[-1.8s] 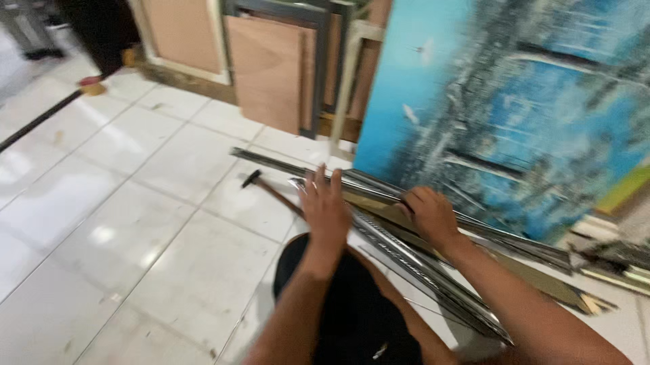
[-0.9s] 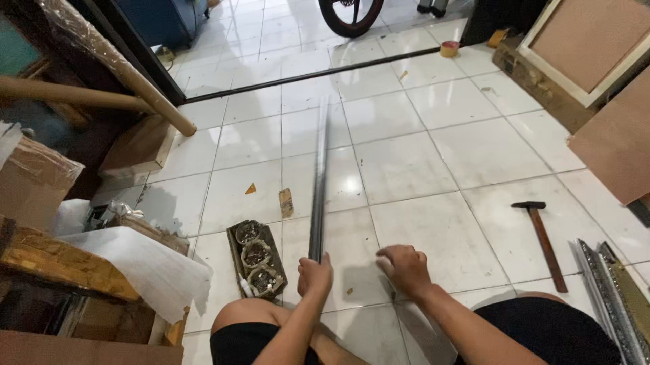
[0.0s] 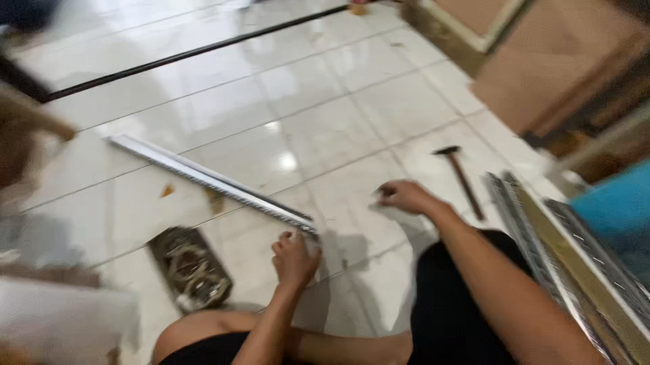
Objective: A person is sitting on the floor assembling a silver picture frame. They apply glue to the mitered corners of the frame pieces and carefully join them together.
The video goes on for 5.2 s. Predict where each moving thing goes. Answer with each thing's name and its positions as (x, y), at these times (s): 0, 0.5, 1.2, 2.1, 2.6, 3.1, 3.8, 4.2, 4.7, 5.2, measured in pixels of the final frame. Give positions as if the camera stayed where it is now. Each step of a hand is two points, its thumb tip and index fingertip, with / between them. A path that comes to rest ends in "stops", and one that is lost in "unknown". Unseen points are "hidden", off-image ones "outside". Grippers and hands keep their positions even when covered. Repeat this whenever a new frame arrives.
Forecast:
long silver frame molding: (215, 187) (204, 184) (204, 184) (203, 185) (204, 185) (201, 185) (199, 186) (194, 190) (203, 186) (203, 186)
short silver frame molding: (530, 253) (537, 255) (367, 168) (357, 144) (344, 146) stops
small white glue bottle: (185, 302) (185, 302) (185, 302) (185, 302) (185, 302) (185, 302) (185, 302) (185, 302) (235, 266) (285, 230)
left hand: (318, 251)/(301, 237) (414, 222)/(409, 208) (329, 244)/(315, 234) (327, 248)/(299, 210) (327, 240)/(298, 213) (323, 238)/(299, 214) (320, 237)/(297, 211) (224, 232)/(201, 222) (104, 316)/(112, 312) (290, 231)/(288, 215)
right hand: (377, 201)/(380, 189) (522, 255)/(542, 247) (359, 193)/(343, 182) (321, 196)/(325, 191) (318, 203)/(320, 195) (313, 204)/(316, 198) (311, 204)/(314, 195) (257, 219)/(259, 215) (162, 299)/(163, 294) (312, 198)/(312, 191)

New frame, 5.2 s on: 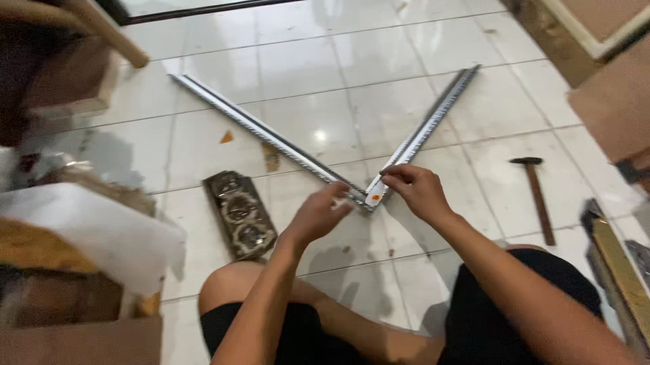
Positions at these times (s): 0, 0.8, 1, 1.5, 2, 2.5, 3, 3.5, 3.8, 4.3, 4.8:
small white glue bottle: (342, 204) (365, 224) (360, 222) (358, 223) (375, 206) (434, 175) (429, 178) stops
left hand: (350, 206)/(349, 189) (373, 235)/(377, 222) (367, 230)/(366, 221) (361, 226)/(356, 226) (378, 212)/(380, 195) (374, 217)/(353, 172) (376, 222)/(351, 178) (375, 217)/(351, 179) (374, 218)/(350, 182) (373, 219)/(352, 184) (376, 214)/(353, 184)
right hand: (381, 179)/(382, 170) (367, 211)/(369, 216) (366, 210)/(368, 214) (369, 201)/(377, 217) (366, 201)/(375, 196) (429, 185)/(439, 165) (390, 191)/(401, 191) (375, 188)/(374, 187) (373, 191)/(374, 189) (375, 192)/(375, 189) (392, 185)/(397, 186)

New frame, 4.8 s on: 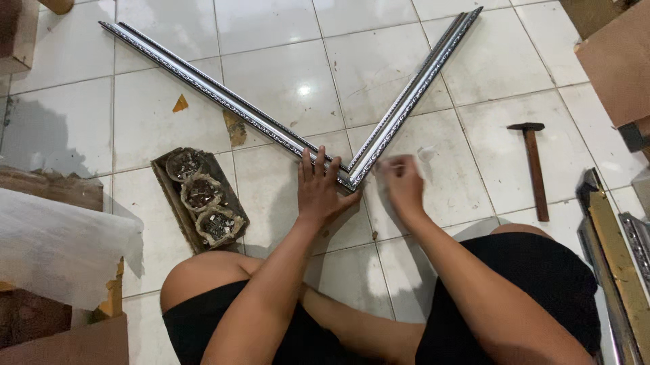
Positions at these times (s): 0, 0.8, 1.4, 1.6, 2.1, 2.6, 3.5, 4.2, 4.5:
small white glue bottle: (427, 155) (383, 182) (370, 192) (370, 191) (369, 191) (369, 191) (370, 190) (369, 165) (370, 170)
right hand: (383, 162)/(387, 162) (374, 187)/(380, 183) (360, 196)/(367, 191) (360, 195)/(367, 193) (361, 195)/(365, 192) (359, 196)/(366, 196) (360, 193)/(367, 194) (364, 168)/(369, 158) (364, 172)/(367, 161)

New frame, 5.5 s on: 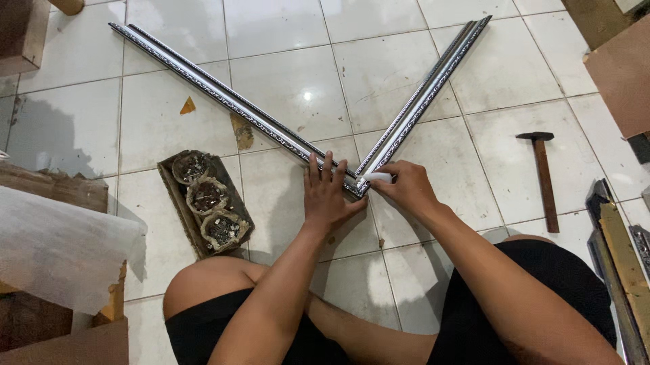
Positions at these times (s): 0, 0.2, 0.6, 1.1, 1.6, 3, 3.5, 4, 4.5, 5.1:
long silver frame molding: (237, 106) (237, 107) (237, 107) (237, 107) (238, 107) (238, 106) (241, 108) (243, 97) (256, 101) (256, 101)
small white glue bottle: (380, 177) (380, 178) (379, 177) (379, 178) (418, 164) hidden hidden hidden hidden hidden
left hand: (369, 201)/(344, 161) (369, 200)/(345, 162) (371, 202)/(345, 163) (370, 202)/(345, 162) (369, 200)/(346, 162) (369, 202)/(347, 161) (372, 207)/(322, 158) (364, 198)/(322, 146) (369, 186)/(365, 185) outside
right hand: (372, 181)/(375, 171) (370, 180)/(374, 171) (371, 180)/(374, 171) (372, 182)/(374, 172) (407, 166)/(417, 153) (405, 165)/(402, 181) (382, 174)/(395, 163) (384, 174)/(386, 160) (409, 183)/(410, 174) outside

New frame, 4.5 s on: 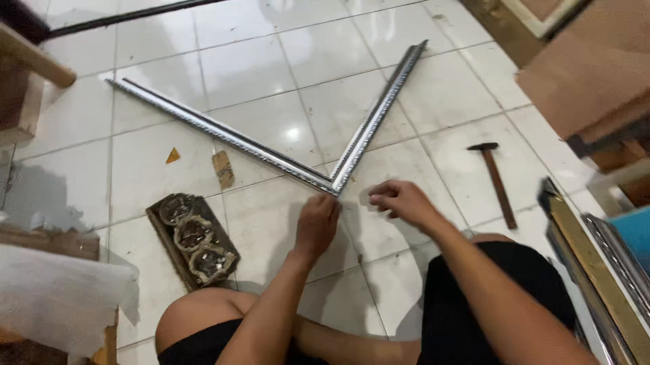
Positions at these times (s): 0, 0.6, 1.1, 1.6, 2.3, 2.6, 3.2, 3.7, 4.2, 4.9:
long silver frame molding: (591, 269) (591, 269) outside (559, 263) (214, 166) (217, 164) (243, 183) (243, 183) (243, 183) (219, 170)
short silver frame molding: (620, 264) (620, 264) (620, 264) (620, 264) hidden hidden outside outside (462, 89) (394, 146)
left hand: (339, 206)/(336, 207) outside (634, 349)/(616, 324) (508, 201)/(483, 199) (260, 198)/(248, 187) (264, 205)/(254, 192) (591, 245)/(577, 223) (573, 255)/(619, 211) (384, 177)/(357, 179) (334, 244)/(311, 207)
right hand: (370, 199)/(372, 192) outside outside (547, 263)/(549, 233) (287, 222)/(290, 196) (281, 215)/(281, 189) (616, 281)/(635, 269) outside (396, 150)/(418, 133) (343, 207)/(356, 206)

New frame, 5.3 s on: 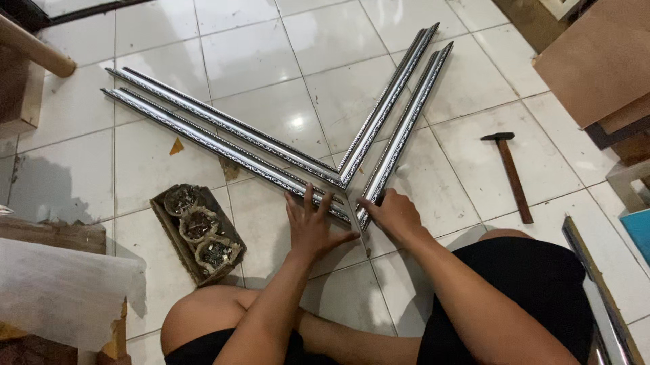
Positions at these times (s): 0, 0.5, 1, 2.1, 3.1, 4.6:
right hand: (357, 195)/(384, 201) (357, 194)/(358, 188) (358, 199)/(359, 194) (370, 193)/(379, 186) (363, 212)/(366, 206) (360, 210)/(361, 203)

